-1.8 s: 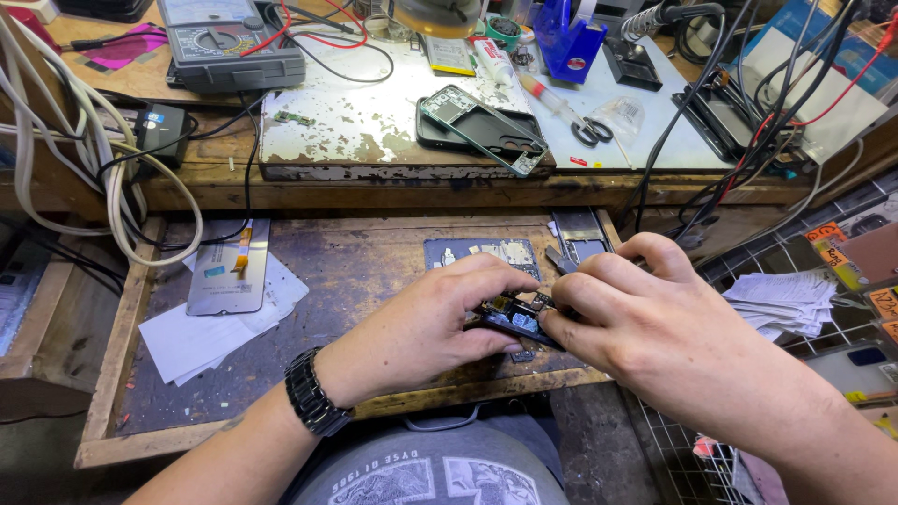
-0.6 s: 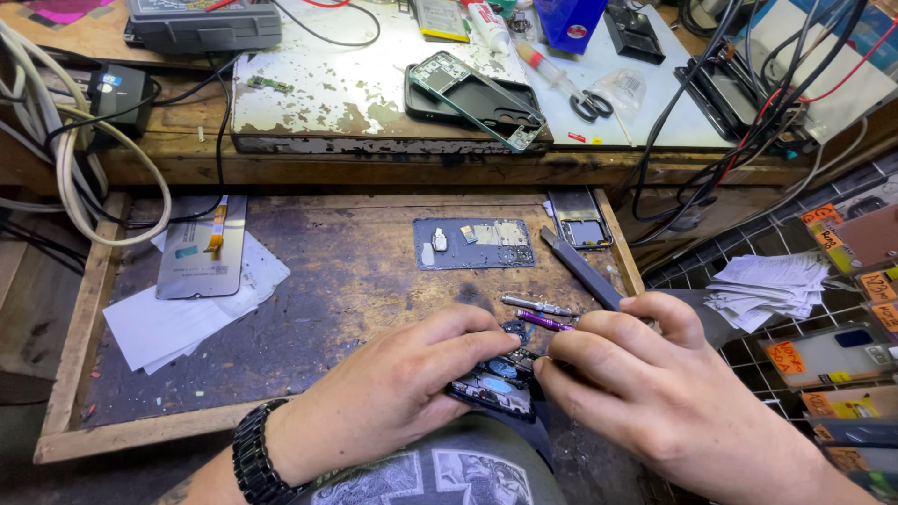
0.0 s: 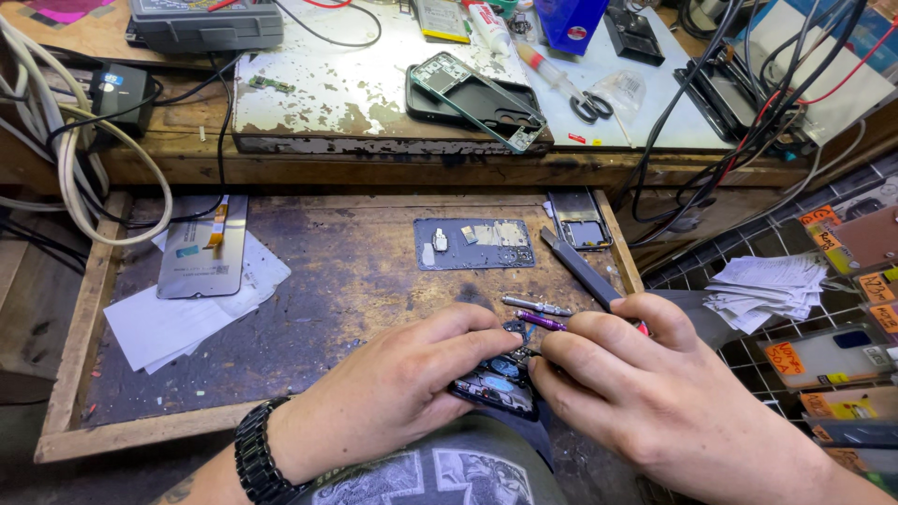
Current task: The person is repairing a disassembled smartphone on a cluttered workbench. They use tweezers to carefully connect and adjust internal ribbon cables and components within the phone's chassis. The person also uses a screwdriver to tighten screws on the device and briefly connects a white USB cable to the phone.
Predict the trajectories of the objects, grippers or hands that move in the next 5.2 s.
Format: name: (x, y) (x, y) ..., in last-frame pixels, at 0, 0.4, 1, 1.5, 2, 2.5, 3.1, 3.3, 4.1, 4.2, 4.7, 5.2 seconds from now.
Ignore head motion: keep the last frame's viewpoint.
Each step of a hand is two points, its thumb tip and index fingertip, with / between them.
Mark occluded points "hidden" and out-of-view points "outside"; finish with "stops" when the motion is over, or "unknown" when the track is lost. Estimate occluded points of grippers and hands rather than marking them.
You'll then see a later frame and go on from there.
right hand: (593, 411)/(545, 366) (594, 411)/(546, 366) (592, 412)/(547, 368) (591, 413)/(546, 368) (590, 414)/(545, 369) (588, 425)/(543, 370) stops

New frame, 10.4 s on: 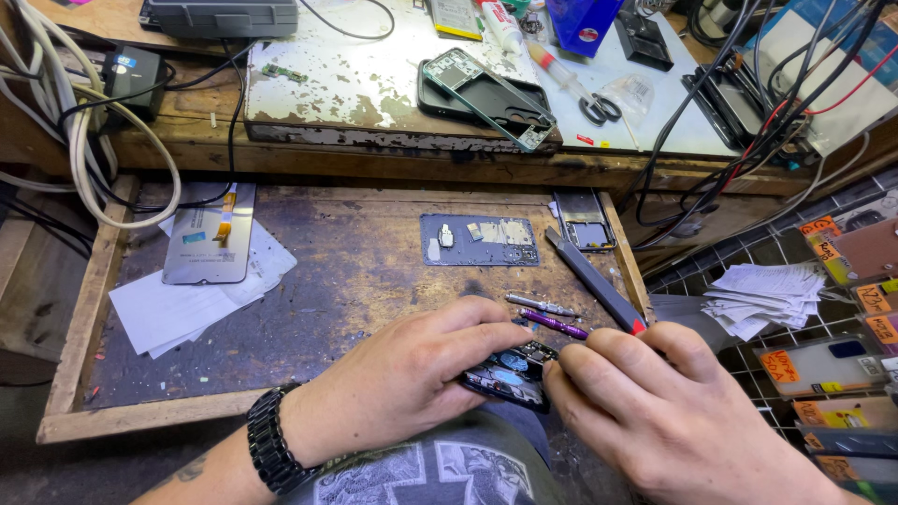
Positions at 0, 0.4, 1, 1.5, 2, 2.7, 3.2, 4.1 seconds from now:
disassembled smartphone: (511, 372) (511, 372) (510, 372) (506, 358) (482, 267) (478, 263) (480, 256) (431, 244)
black tweezers: (551, 355) (552, 355) (550, 355) (577, 366) (642, 306) (519, 297) (523, 301) (495, 320)
left hand: (488, 397)/(532, 335) (485, 400)/(529, 337) (484, 398)/(528, 335) (491, 385)/(521, 323) (480, 261)/(481, 219) (475, 271)/(480, 217) (468, 279)/(465, 207) (479, 295)/(446, 214)
right hand: (597, 428)/(556, 372) (594, 428)/(555, 373) (595, 427)/(554, 371) (638, 416)/(597, 357) (636, 318)/(649, 291) (495, 296)/(490, 272) (499, 299)/(489, 280) (475, 314)/(489, 271)

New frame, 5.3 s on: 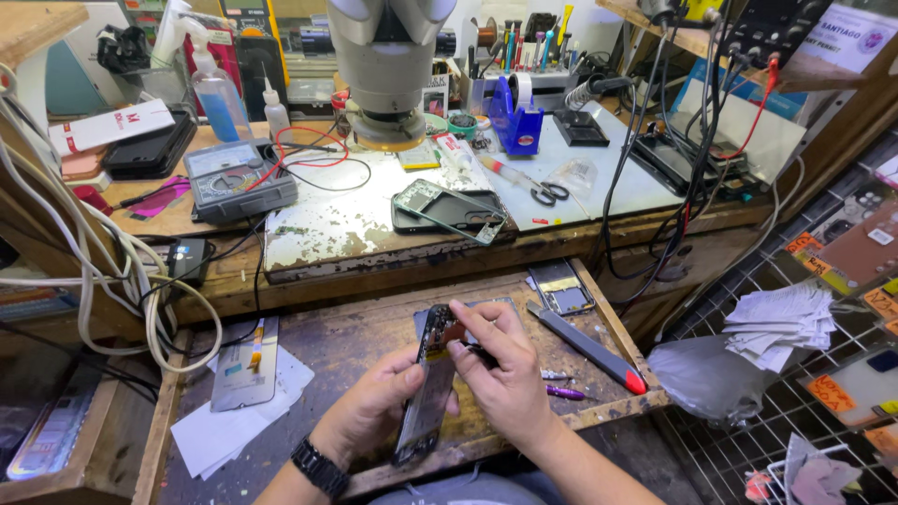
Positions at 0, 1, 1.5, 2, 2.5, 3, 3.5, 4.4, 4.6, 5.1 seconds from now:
disassembled smartphone: (428, 383) (418, 385) (428, 390) (428, 403) (427, 403) (426, 409) (428, 411) (431, 420) (428, 430) (429, 438)
black tweezers: (477, 351) (496, 326) (504, 329) (477, 345) (481, 339) (477, 346) (488, 340) (491, 356) (488, 356) (484, 358)
left hand: (416, 371)/(460, 352) (400, 342)/(458, 353) (411, 346)/(460, 351) (440, 361)/(452, 342) (439, 369)/(449, 342) (445, 372)/(452, 349) (443, 367)/(454, 353) (440, 357)/(448, 357) (437, 353)/(439, 351) (440, 360)/(438, 360)
right hand: (455, 352)/(451, 310) (467, 336)/(458, 320) (470, 338)/(465, 319) (454, 360)/(443, 333) (461, 363)/(451, 328) (456, 373)/(448, 333) (473, 356)/(460, 339) (482, 358)/(468, 355) (472, 366)/(463, 362) (468, 367)/(464, 365)

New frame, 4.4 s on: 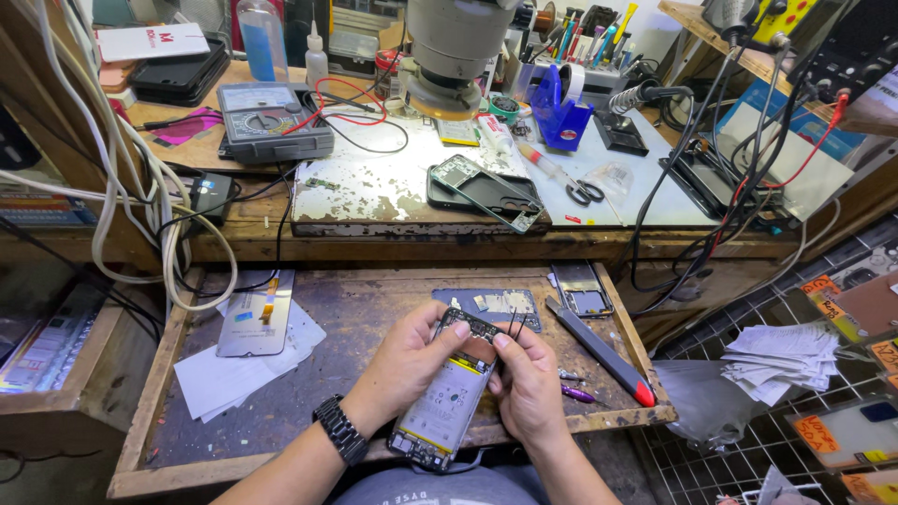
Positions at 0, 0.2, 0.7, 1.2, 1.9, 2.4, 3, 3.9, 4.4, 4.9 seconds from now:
disassembled smartphone: (443, 390) (438, 399) (437, 406) (442, 399) (443, 402) (444, 402) (444, 390) (467, 357) (477, 341) (550, 371)
black tweezers: (511, 335) (506, 335) (501, 336) (510, 331) (509, 341) (509, 344) (504, 335) (536, 321) (518, 333) (599, 368)
left hand: (463, 328)/(469, 329) (460, 324)/(461, 323) (461, 332)/(457, 332) (467, 347)/(467, 325) (454, 331)/(468, 327) (451, 332)/(466, 326) (460, 336)/(461, 312) (471, 344)/(465, 315) (466, 343)/(469, 326) (413, 352)/(419, 327)
right hand: (501, 336)/(487, 330) (488, 342)/(480, 336) (484, 343)/(479, 340) (493, 338)/(485, 333) (492, 342)/(481, 332) (487, 344)/(478, 336) (486, 340)/(478, 335) (516, 323)/(513, 326) (492, 339)/(498, 308) (563, 372)/(567, 339)

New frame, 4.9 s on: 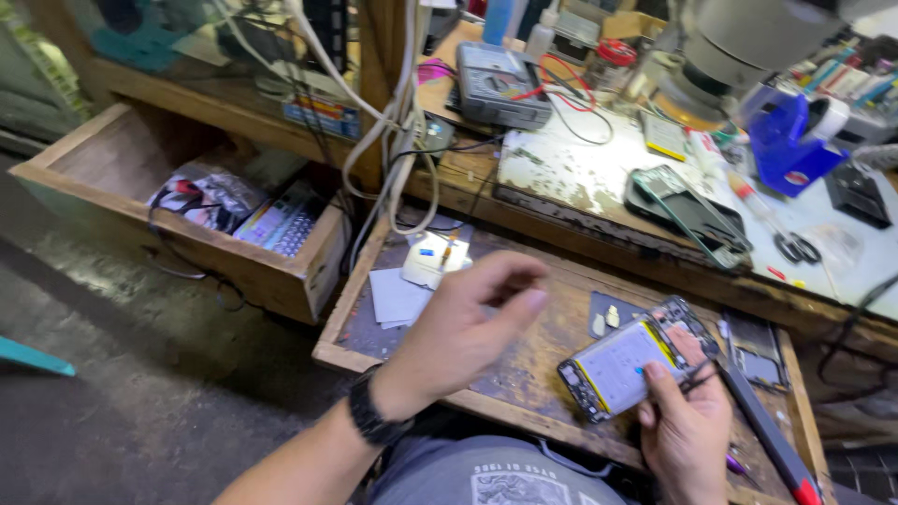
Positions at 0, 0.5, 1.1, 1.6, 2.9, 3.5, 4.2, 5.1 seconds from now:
disassembled smartphone: (636, 361) (520, 292) (499, 264) (507, 268) (504, 264) stops
black tweezers: (696, 376) (581, 289) (533, 351) (527, 350) (536, 336) (528, 324) stops
left hand: (537, 300)/(545, 275) (506, 337)/(509, 300) (495, 312)/(481, 292) (497, 316)/(482, 298) (499, 311)/(490, 293) stops
right hand: (652, 366)/(666, 335) (540, 292)/(546, 254) (513, 359)/(510, 343) (507, 359)/(505, 340) (524, 342)/(526, 331) (514, 337)/(518, 326) stops

